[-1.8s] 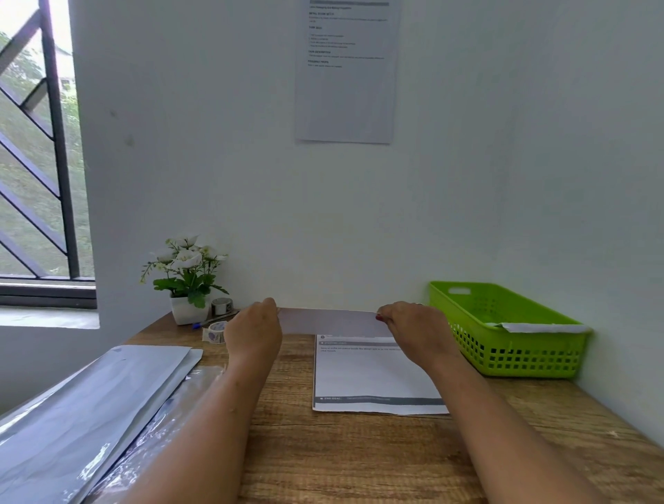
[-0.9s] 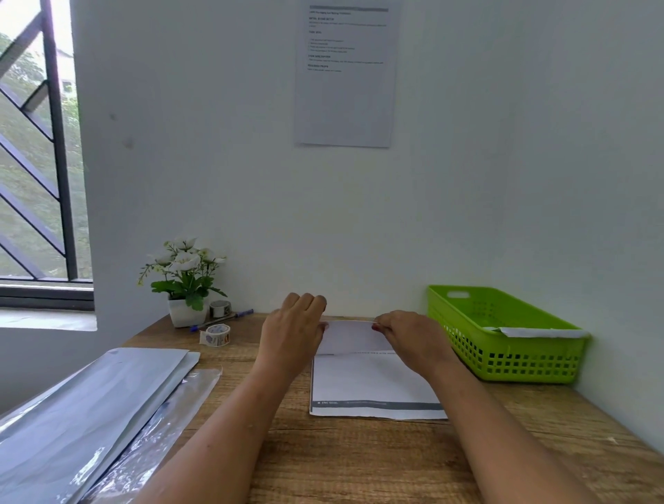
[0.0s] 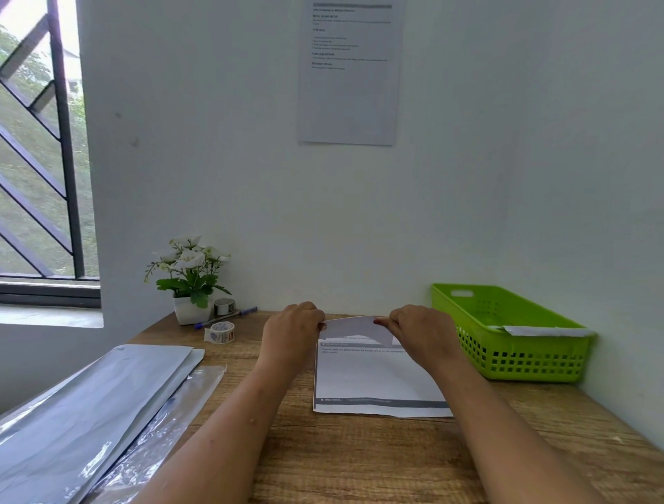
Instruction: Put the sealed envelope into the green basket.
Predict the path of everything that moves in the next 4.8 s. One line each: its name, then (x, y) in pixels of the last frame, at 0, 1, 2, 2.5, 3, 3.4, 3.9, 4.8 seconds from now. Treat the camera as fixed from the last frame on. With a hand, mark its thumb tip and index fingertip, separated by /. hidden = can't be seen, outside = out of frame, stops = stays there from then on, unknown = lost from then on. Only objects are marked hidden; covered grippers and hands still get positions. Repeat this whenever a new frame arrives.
folded white letter: (353, 327) (349, 343) (350, 350) (339, 355) (277, 387) (270, 391) stops
long white envelope: (85, 414) (85, 414) (85, 414) (85, 414) (85, 414) (85, 414) (61, 424) (232, 328)
left hand: (321, 314)/(319, 322) (315, 325)/(328, 328) (316, 322)/(326, 323) (304, 317)/(310, 315) (267, 343)/(288, 335) (250, 315)/(247, 311) (198, 371)/(171, 364) (218, 257)/(219, 248)
right hand: (373, 318)/(403, 336) (373, 311)/(378, 332) (351, 327)/(355, 325) (343, 332)/(340, 320) (339, 360)/(329, 356) (300, 367)/(294, 352) (301, 369)/(297, 355) (296, 340)/(296, 343)

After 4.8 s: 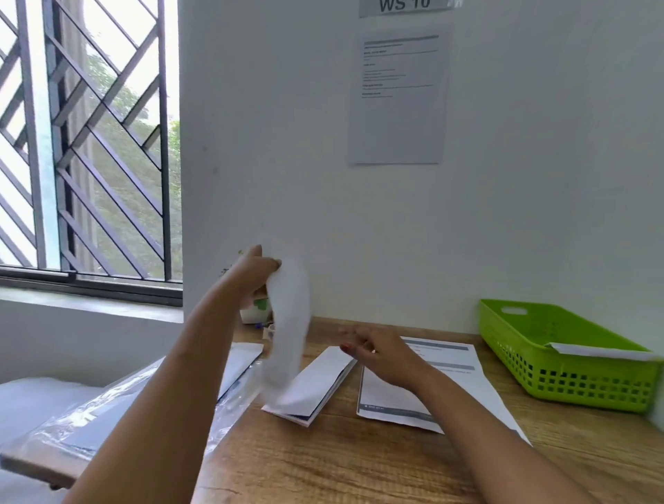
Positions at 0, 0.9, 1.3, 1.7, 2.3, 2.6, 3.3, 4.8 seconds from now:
folded white letter: (314, 385) (314, 385) (314, 385) (314, 385) (311, 384) (310, 386) (323, 398) (409, 382)
long white envelope: (287, 324) (351, 304) (354, 319) (350, 336) (337, 328) (339, 333) (339, 334) (345, 339)
left hand: (278, 265)/(278, 257) (354, 336)/(356, 308) (354, 365)/(351, 329) (345, 345)/(351, 330) (327, 320)/(327, 318) (327, 325)/(329, 320) (331, 333)/(326, 331) (346, 350)/(347, 345)
right hand: (341, 340)/(341, 344) (364, 337)/(381, 302) (363, 368)/(367, 322) (367, 347)/(369, 326) (318, 406)/(314, 373) (309, 391)/(312, 361) (324, 390)/(345, 369) (358, 347)/(365, 339)

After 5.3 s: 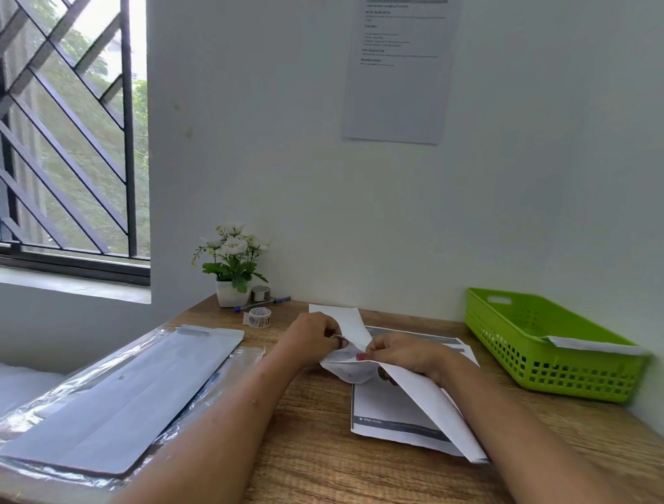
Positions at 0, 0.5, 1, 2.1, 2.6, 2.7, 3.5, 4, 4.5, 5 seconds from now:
folded white letter: (418, 395) (418, 397) (386, 400) (388, 388) (372, 379) (371, 376) (376, 365) (354, 361) (351, 366) (350, 360)
long white envelope: (344, 331) (322, 328) (321, 327) (322, 328) (316, 326) (312, 325) (310, 327) (307, 325) stops
left hand: (342, 336)/(340, 335) (361, 344)/(353, 346) (349, 334)/(345, 337) (354, 353)/(359, 353) (343, 334)/(345, 333) (340, 332)/(342, 330) (352, 333)/(354, 334) (339, 325)/(341, 325) (333, 326)/(335, 325) (334, 328)/(336, 327)
right hand: (352, 354)/(365, 362) (379, 343)/(399, 345) (362, 366)/(371, 339) (357, 357)/(379, 311) (357, 356)/(363, 331) (357, 360)/(361, 332) (366, 333)/(382, 327) (350, 358)/(355, 332) (353, 398)/(339, 349) (348, 385)/(337, 349)

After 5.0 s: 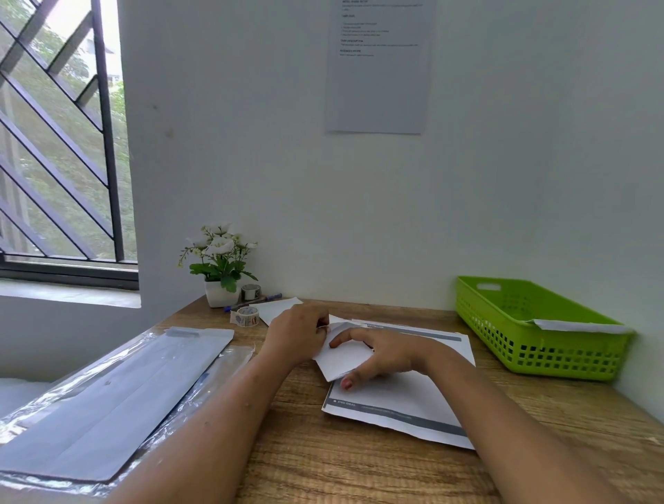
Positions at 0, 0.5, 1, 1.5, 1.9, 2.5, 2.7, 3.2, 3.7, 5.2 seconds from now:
folded white letter: (340, 353) (336, 350) (338, 355) (352, 336) (354, 337) (360, 341) (358, 336) (367, 332) (367, 337) hidden
long white envelope: (295, 319) (298, 319) (306, 317) (313, 318) (314, 322) (312, 327) (313, 326) (318, 327) (322, 328) (350, 333)
left hand: (324, 323)/(326, 321) (326, 326)/(329, 327) (334, 330)/(335, 331) (342, 332)/(343, 334) (342, 334)/(344, 334) (350, 338)/(356, 336) (348, 338)/(348, 339) (352, 338)/(357, 341) (353, 341)/(359, 342) (355, 364)/(353, 355)
right hand: (338, 379)/(326, 343) (334, 352)/(336, 354) (336, 352)/(344, 347) (343, 345)/(356, 326) (345, 347)/(357, 332) (347, 362)/(357, 336) (350, 352)/(360, 337) (362, 334)/(370, 333) (366, 341)/(375, 334) (380, 363)/(365, 348)

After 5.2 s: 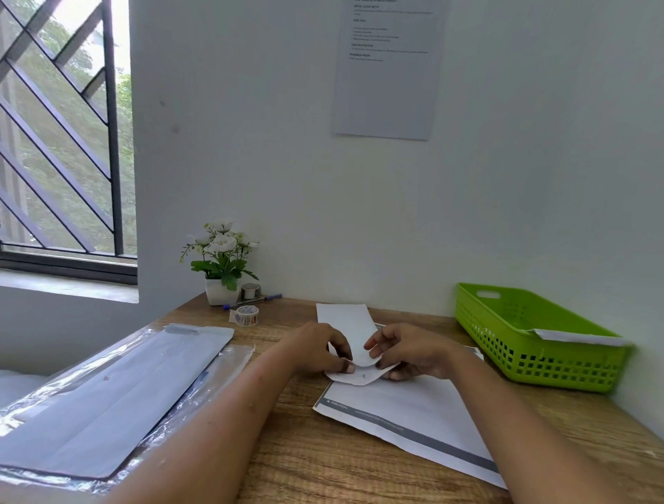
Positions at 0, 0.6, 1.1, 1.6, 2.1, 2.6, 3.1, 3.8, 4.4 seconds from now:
roll of stamps: (246, 315) (246, 315) (246, 315) (246, 315) (259, 318) (334, 319) (355, 327) (350, 323) (301, 324)
left hand: (355, 368)/(353, 358) (358, 366)/(352, 358) (353, 364)/(357, 356) (296, 326)/(301, 310) (263, 324)/(250, 314) (338, 337)/(334, 323) (351, 347)/(349, 333) (353, 335)/(349, 328) (298, 329)/(300, 324)
right hand: (380, 367)/(365, 351) (373, 365)/(376, 366) (377, 365)/(373, 363) (385, 341)/(372, 349) (380, 338)/(369, 346) (368, 320)/(359, 315) (371, 314)/(367, 314) (380, 309)/(374, 311) (376, 309)/(377, 315)

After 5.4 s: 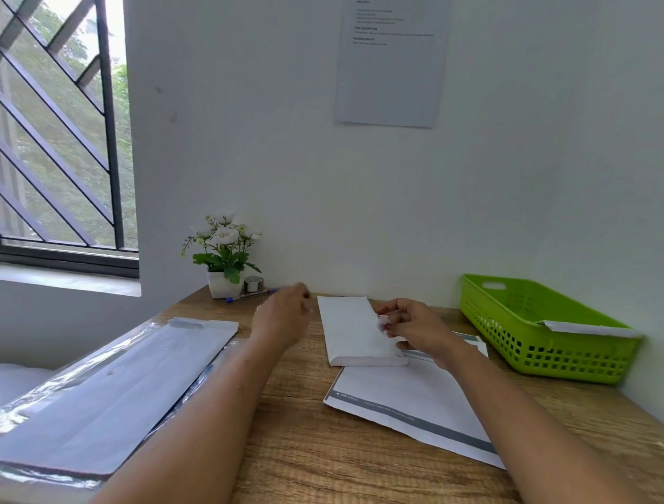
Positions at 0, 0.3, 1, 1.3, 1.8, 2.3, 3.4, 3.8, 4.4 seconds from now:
long white envelope: (356, 330) (356, 330) (357, 329) (364, 334) (361, 345) (363, 338) (363, 296) (363, 302) (382, 379)
small postage stamp: (383, 322) (379, 326) (376, 315) (381, 324) (405, 325) (396, 323) (413, 281) (429, 271) (410, 305)
stack of printed sheets: (413, 390) (413, 390) (413, 390) (415, 403) (397, 422) (393, 412) (393, 412) (381, 432) (362, 459)
left hand: (316, 308)/(313, 297) (375, 327)/(368, 334) (383, 354)/(378, 344) (371, 364)/(374, 363) (316, 336)/(312, 342) (318, 352)/(324, 338) (308, 264)/(312, 261) (287, 258)/(294, 261) (296, 327)/(290, 329)
right hand: (381, 327)/(376, 316) (370, 331)/(369, 317) (376, 311)/(374, 300) (378, 320)/(377, 307) (405, 327)/(402, 311) (397, 323)/(393, 309) (420, 277)/(426, 264) (437, 269)/(440, 253) (422, 299)/(417, 286)

